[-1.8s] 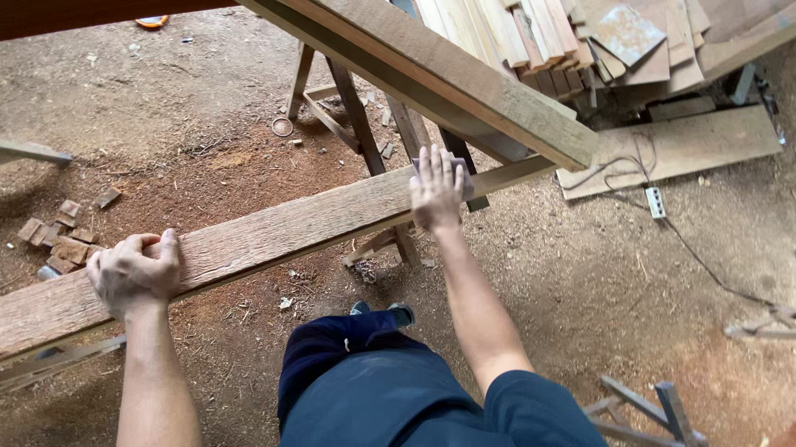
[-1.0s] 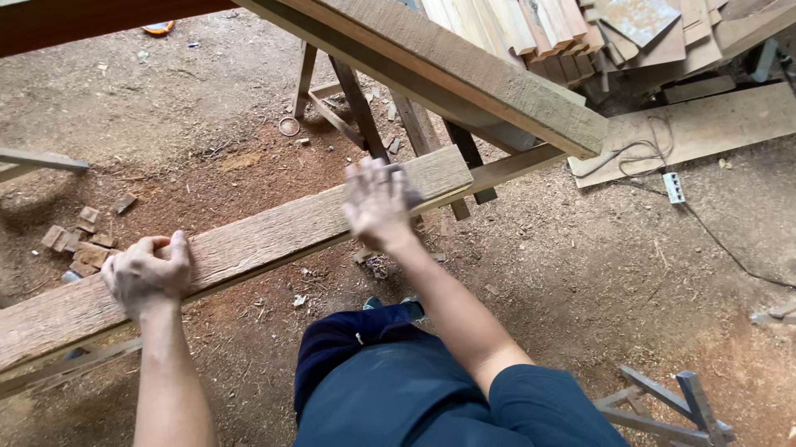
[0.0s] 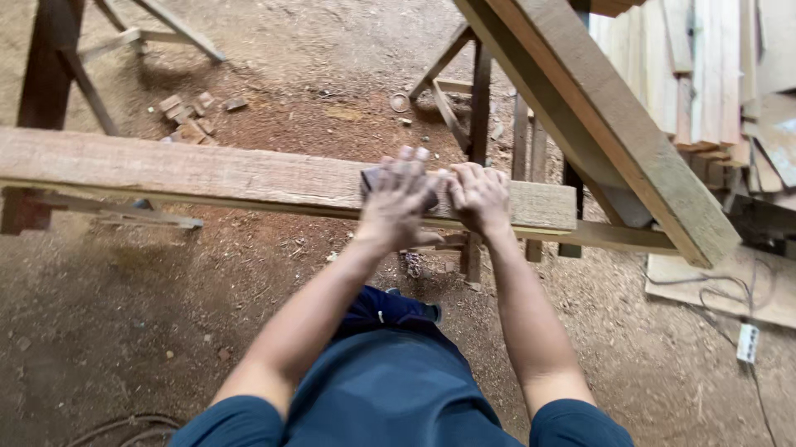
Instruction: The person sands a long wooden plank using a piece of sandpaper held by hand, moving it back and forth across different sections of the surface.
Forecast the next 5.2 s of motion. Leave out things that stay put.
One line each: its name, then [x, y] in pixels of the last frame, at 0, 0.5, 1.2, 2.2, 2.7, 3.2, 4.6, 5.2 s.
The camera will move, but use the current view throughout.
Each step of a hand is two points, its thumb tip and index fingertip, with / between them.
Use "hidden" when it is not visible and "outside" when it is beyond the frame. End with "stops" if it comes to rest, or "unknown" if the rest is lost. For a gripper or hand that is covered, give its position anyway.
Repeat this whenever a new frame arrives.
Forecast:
folded purple-brown sandpaper: [398, 189] [297, 177] [286, 172] [234, 163] [255, 168] stops
left hand: [435, 240]/[435, 175] [299, 186]/[315, 166] [285, 179]/[296, 146] [242, 176]/[255, 152] [248, 181]/[267, 158] [248, 177]/[261, 152] [255, 185]/[262, 155] [255, 181]/[262, 153]
right hand: [453, 178]/[459, 167] [462, 175]/[467, 167] [456, 166]/[464, 164] [372, 157]/[380, 161] [366, 153]/[372, 158] [325, 74]/[332, 85] [217, 61]/[218, 48] [247, 140]/[256, 133]

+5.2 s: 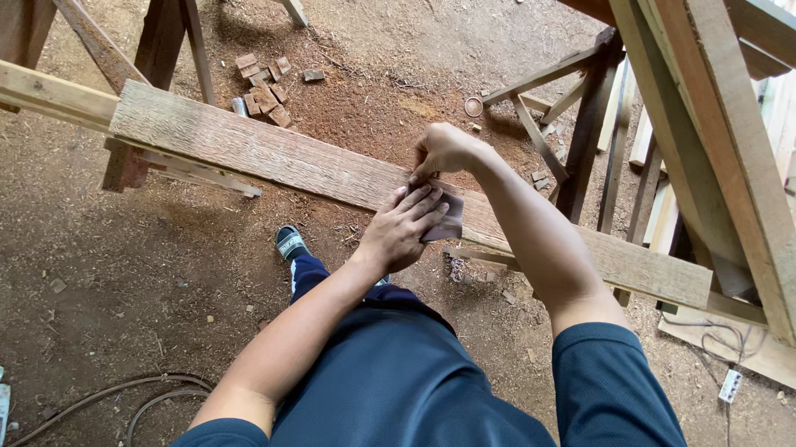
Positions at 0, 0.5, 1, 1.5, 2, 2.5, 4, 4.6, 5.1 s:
folded purple-brown sandpaper: [435, 212] [440, 207] [261, 148] [246, 171] [200, 140] [101, 138] [242, 156] [252, 178] [241, 174]
left hand: [431, 230]/[444, 203] [433, 233]/[445, 205] [293, 151]/[283, 140] [263, 157]/[276, 146] [217, 130]/[206, 115] [106, 150]/[127, 125] [230, 166]/[251, 147] [234, 176]/[252, 162] [232, 180]/[254, 159]
right hand: [416, 179]/[424, 172] [426, 116]/[430, 117] [444, 182]/[454, 155] [447, 186]/[456, 196] [460, 189]/[464, 194] [354, 163]/[377, 145] [335, 151]/[344, 148] [322, 151]/[332, 149] [324, 152]/[338, 150]

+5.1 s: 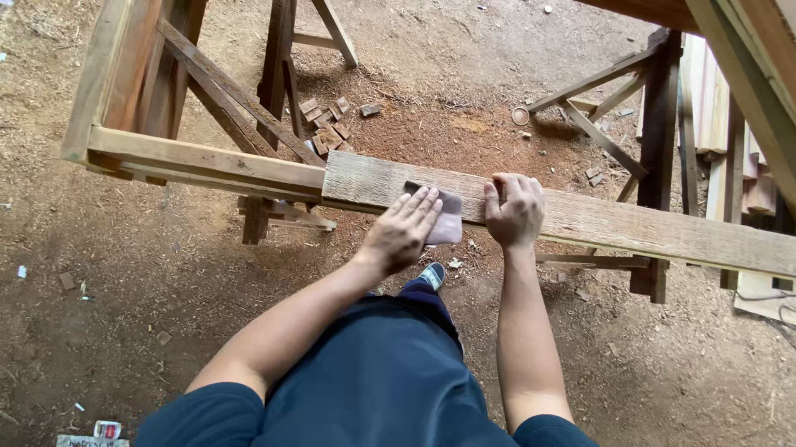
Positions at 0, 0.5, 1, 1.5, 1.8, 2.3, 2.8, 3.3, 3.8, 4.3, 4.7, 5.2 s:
folded purple-brown sandpaper: [432, 214] [434, 215] [405, 184] [369, 176] [514, 220] [395, 186] [488, 211] [556, 230] [497, 201] [407, 176] [515, 211] [547, 227]
left hand: [428, 220]/[438, 199] [428, 223]/[437, 200] [396, 190]/[405, 166] [371, 193]/[370, 161] [508, 229]/[516, 200] [401, 201]/[392, 170] [488, 219]/[483, 195] [545, 248]/[554, 218] [498, 201]/[491, 175] [419, 191]/[391, 167] [506, 216]/[509, 190] [533, 222]/[525, 202]
right hand: [489, 182]/[496, 178] [487, 183]/[493, 179] [483, 187]/[495, 169] [519, 201]/[530, 170] [533, 237]/[565, 183] [528, 245]/[561, 184] [531, 249]/[572, 183] [538, 250]/[576, 187] [543, 247]/[583, 189] [543, 249]/[580, 191] [540, 247]/[578, 186] [545, 239]/[580, 186]

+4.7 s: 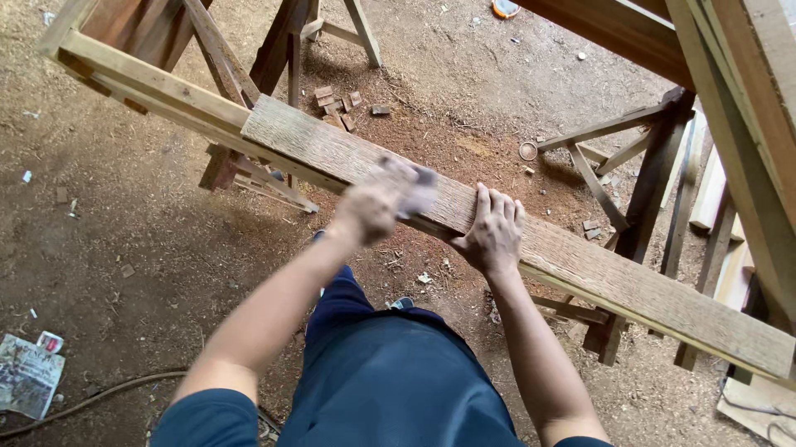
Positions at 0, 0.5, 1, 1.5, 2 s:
folded purple-brown sandpaper: [408, 187] [432, 209] [336, 138] [352, 147] [440, 213]
left hand: [396, 189]/[407, 166] [416, 199]/[417, 180] [349, 154]/[330, 117] [350, 154]/[345, 125] [432, 226]/[438, 194]

